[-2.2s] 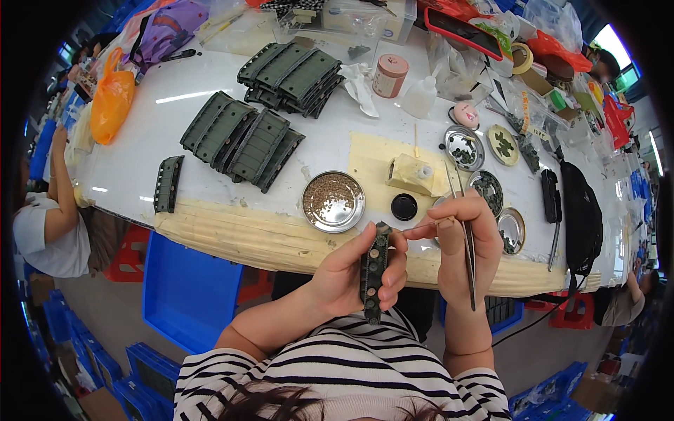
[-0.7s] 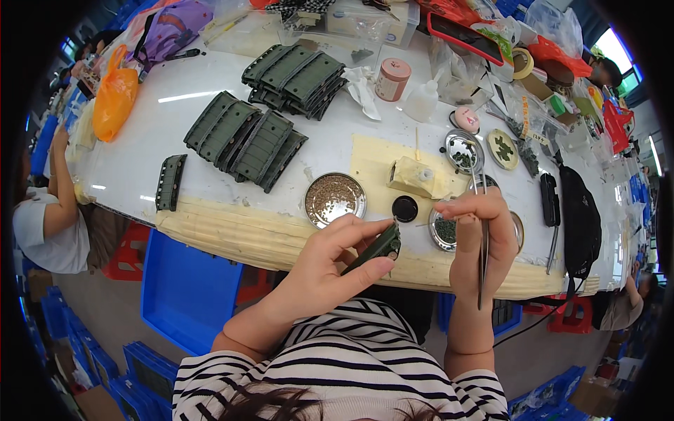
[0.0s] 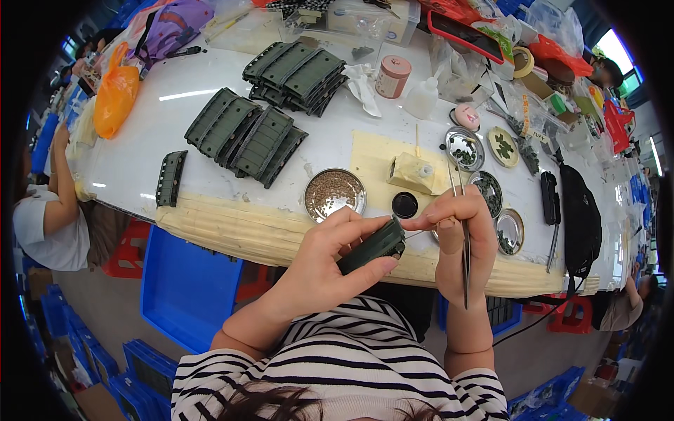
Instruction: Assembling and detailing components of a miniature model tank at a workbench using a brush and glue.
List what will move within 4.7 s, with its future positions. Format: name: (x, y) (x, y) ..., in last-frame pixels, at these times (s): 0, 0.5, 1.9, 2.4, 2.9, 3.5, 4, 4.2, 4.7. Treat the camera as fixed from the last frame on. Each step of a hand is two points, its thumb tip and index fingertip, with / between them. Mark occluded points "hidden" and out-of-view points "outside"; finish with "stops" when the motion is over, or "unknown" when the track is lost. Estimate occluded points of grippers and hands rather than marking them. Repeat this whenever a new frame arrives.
dark green model tank hull piece: (372, 247) (371, 247) (181, 195) (177, 187) stops
dark green model tank hull piece: (263, 143) (263, 143) (263, 143) (263, 143) (266, 141) (386, 300) (382, 287) (384, 280) (364, 284)
metal tweezers: (464, 236) (484, 226) (513, 257) (514, 268) (509, 272) (454, 293) (488, 266) (495, 252) (488, 232)
left hand: (390, 265)/(390, 222) (389, 263)/(389, 221) (196, 201)/(175, 180) (184, 185)/(166, 172) (268, 161)/(253, 144) (363, 330)/(373, 261) (388, 291)/(399, 281) (389, 281)/(400, 272) (358, 298)/(373, 261)
right hand: (445, 213)/(432, 219) (458, 195)/(450, 198) (503, 228)/(497, 211) (503, 276)/(500, 227) (492, 285)/(494, 244) (393, 337)/(438, 302) (499, 294)/(470, 251) (503, 258)/(490, 221) (463, 224)/(464, 217)

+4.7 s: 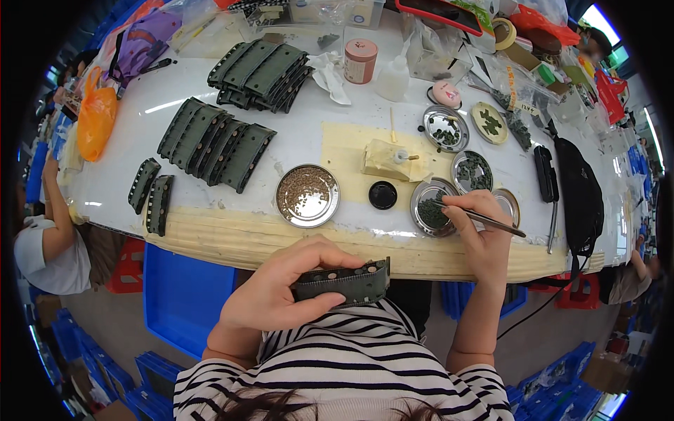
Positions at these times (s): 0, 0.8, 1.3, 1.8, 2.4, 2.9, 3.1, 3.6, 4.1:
dark green model tank hull piece: (342, 284) (344, 253) (375, 267) (373, 267) (373, 267) (344, 248) (329, 239) (316, 240) (314, 231)
metal tweezers: (478, 217) (478, 214) (438, 279) (446, 256) (442, 252) (460, 221) (442, 214) (434, 211) (432, 213)
left hand: (338, 298)/(351, 258) (343, 241)/(350, 200) (361, 230)/(379, 249) (360, 231)/(369, 262) (358, 233)/(369, 264) (349, 246)/(347, 191) (324, 236)/(332, 194) (302, 228)/(315, 200) (307, 230)/(305, 193)
right hand: (449, 210)/(450, 202) (445, 205)/(444, 197) (389, 295)/(387, 252) (414, 258)/(395, 247) (415, 250)/(391, 247) (441, 203)/(419, 210) (414, 198)/(402, 198) (405, 198)/(399, 196) (403, 199)/(396, 197)

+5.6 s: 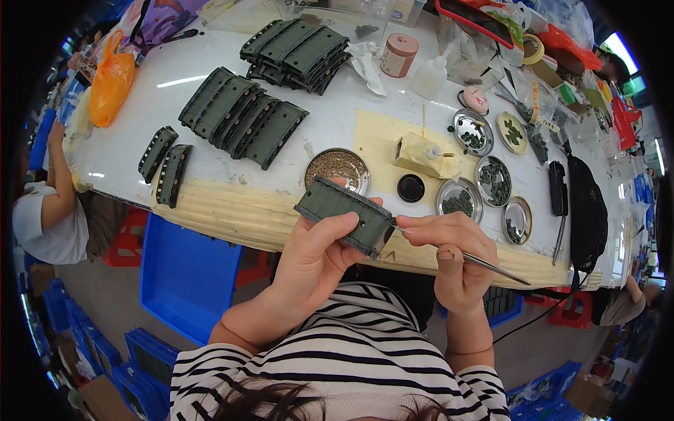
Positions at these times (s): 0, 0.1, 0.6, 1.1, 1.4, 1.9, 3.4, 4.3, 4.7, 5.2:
dark green model tank hull piece: (344, 217) (344, 217) (344, 217) (349, 216) (353, 219) (354, 219) (360, 220) stops
metal tweezers: (463, 256) (463, 258) (456, 266) (455, 284) (452, 298) (451, 299) (453, 305) (457, 298) (454, 300) (453, 304)
left hand: (346, 215)/(343, 181) (347, 214)/(342, 182) (347, 213)/(341, 181) (351, 219)/(348, 176) (351, 224)/(354, 178) (351, 220)/(357, 179) (353, 226)/(363, 181) (354, 225)/(366, 180) unknown
right hand: (425, 245)/(413, 230) (424, 246)/(412, 231) (420, 249)/(409, 236) (413, 271)/(411, 248) (413, 301)/(409, 257) (402, 287)/(407, 259) (406, 298)/(412, 262) (416, 314)/(417, 262) (419, 319)/(417, 262) (413, 301)/(410, 272)

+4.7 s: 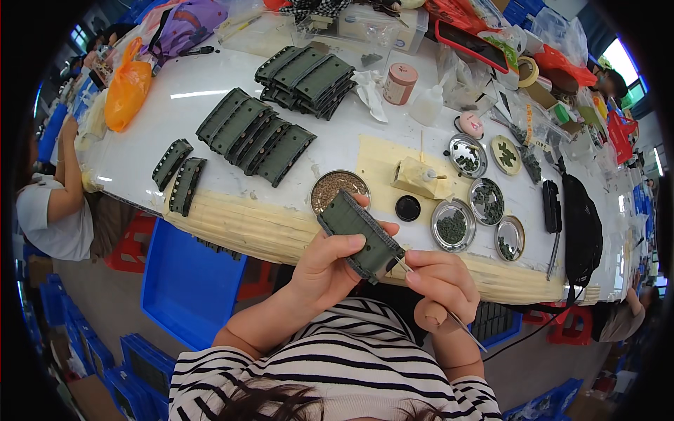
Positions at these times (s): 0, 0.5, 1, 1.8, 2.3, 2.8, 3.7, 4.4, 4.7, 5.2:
dark green model tank hull piece: (360, 237) (358, 238) (351, 236) (299, 209) (359, 243) (369, 245) (373, 249) (352, 221) (343, 220) (334, 216)
metal tweezers: (444, 306) (443, 310) (449, 300) (390, 216) (419, 261) (429, 282) (434, 272) (464, 235) (454, 230) (457, 232)
right hand: (412, 324)/(410, 271) (407, 308)/(404, 281) (423, 296)/(413, 275) (359, 211)/(362, 206) (377, 261)/(371, 239) (388, 285)/(381, 257) (393, 269)/(385, 253) (444, 218)/(431, 219) (429, 214)/(424, 214) (433, 215)/(425, 214)

